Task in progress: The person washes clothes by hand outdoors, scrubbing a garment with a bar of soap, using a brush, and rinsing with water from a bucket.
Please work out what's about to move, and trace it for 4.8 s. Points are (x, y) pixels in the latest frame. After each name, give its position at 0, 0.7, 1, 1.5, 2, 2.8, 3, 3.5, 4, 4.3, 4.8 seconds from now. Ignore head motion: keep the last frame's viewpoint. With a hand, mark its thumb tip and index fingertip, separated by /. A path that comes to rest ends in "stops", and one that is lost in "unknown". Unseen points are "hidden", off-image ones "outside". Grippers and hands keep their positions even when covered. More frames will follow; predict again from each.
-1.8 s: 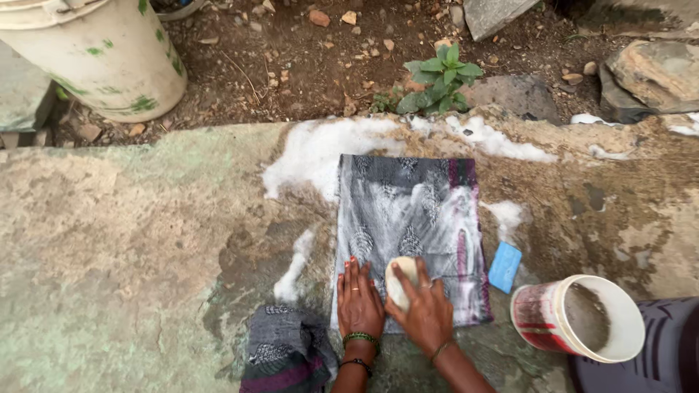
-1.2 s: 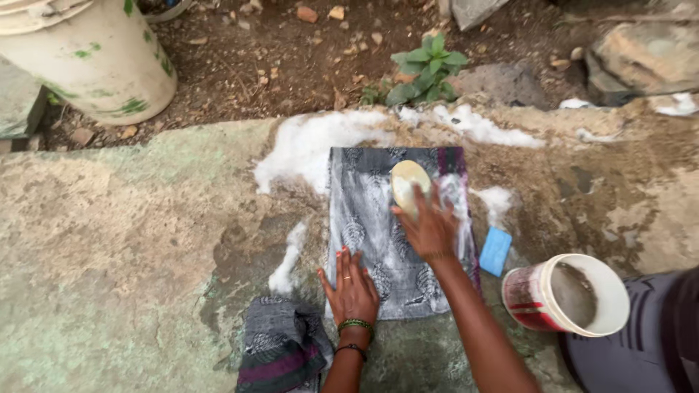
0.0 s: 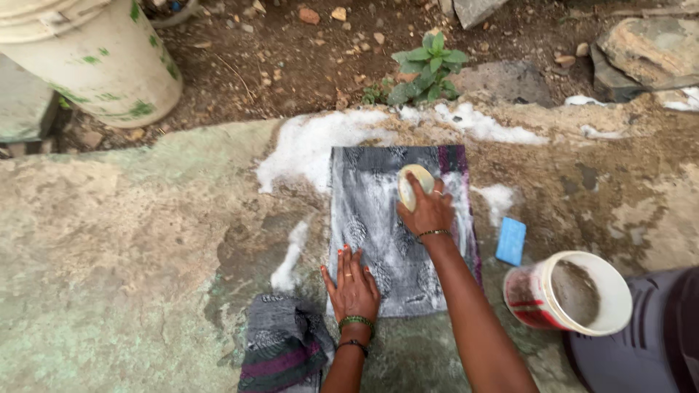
cream oval scrub brush: (415, 188) (472, 231) (461, 255) (413, 290) (398, 259) (355, 280) (352, 200) (358, 247) (358, 315) (343, 203) (408, 276)
left hand: (364, 272)/(357, 253) (363, 275)/(355, 253) (364, 277)/(357, 255) (358, 273)/(354, 256) (345, 272)/(335, 253) (317, 276)/(308, 260) (315, 278)/(309, 260) (313, 278)/(316, 257) (313, 277)/(319, 258) (322, 280)/(323, 261) (325, 276)/(325, 259)
right hand: (398, 211)/(412, 181) (447, 248)/(473, 219) (437, 259)/(464, 234) (398, 299)/(414, 262) (385, 282)/(392, 244) (351, 303)/(348, 262) (340, 230)/(345, 196) (347, 277)/(348, 234) (355, 341)/(340, 294) (335, 232)/(332, 194) (399, 294)/(410, 259)

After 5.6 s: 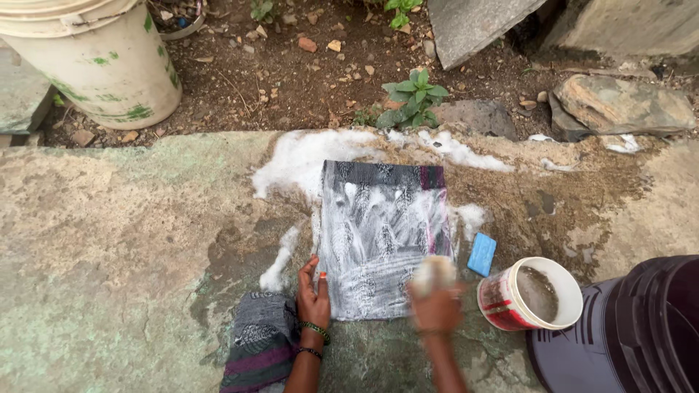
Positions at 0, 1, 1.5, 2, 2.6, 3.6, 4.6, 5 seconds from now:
cream oval scrub brush: (435, 278) (401, 243) (437, 207) (441, 202) (446, 201) (380, 257) (428, 221) (440, 215)
left hand: (322, 273)/(317, 259) (318, 271)/(318, 256) (317, 266)/(318, 254) (316, 266)/(319, 255) (316, 271)/(318, 260) (319, 266)/(317, 256) (337, 214)/(320, 206) (335, 207)/(330, 206)
right hand: (401, 286)/(431, 258) (376, 260)/(394, 232) (391, 234)/(407, 209) (410, 212)/(434, 191) (415, 208)/(438, 186) (370, 272)/(382, 239) (415, 208)/(448, 191) (438, 194)/(449, 188)

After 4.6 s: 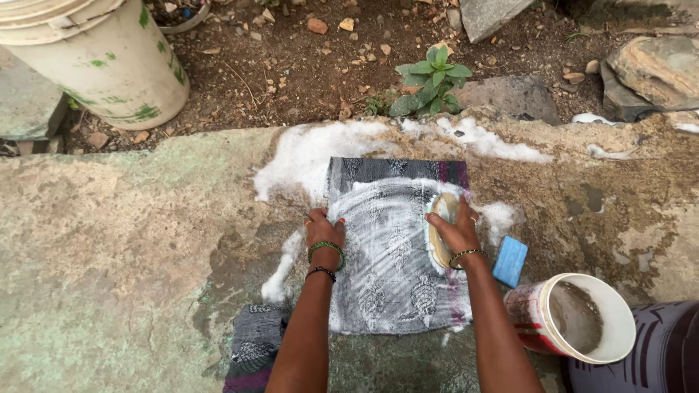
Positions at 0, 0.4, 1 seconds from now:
cream oval scrub brush: (442, 230) (456, 225) (476, 371)
grey patterned cloth with purple stripe: (398, 246) (400, 244) (401, 278)
left hand: (340, 222)/(322, 214) (338, 215)/(333, 213) (330, 325)/(319, 303)
right hand: (426, 217)/(466, 196) (452, 202)/(467, 191) (466, 377)/(476, 333)

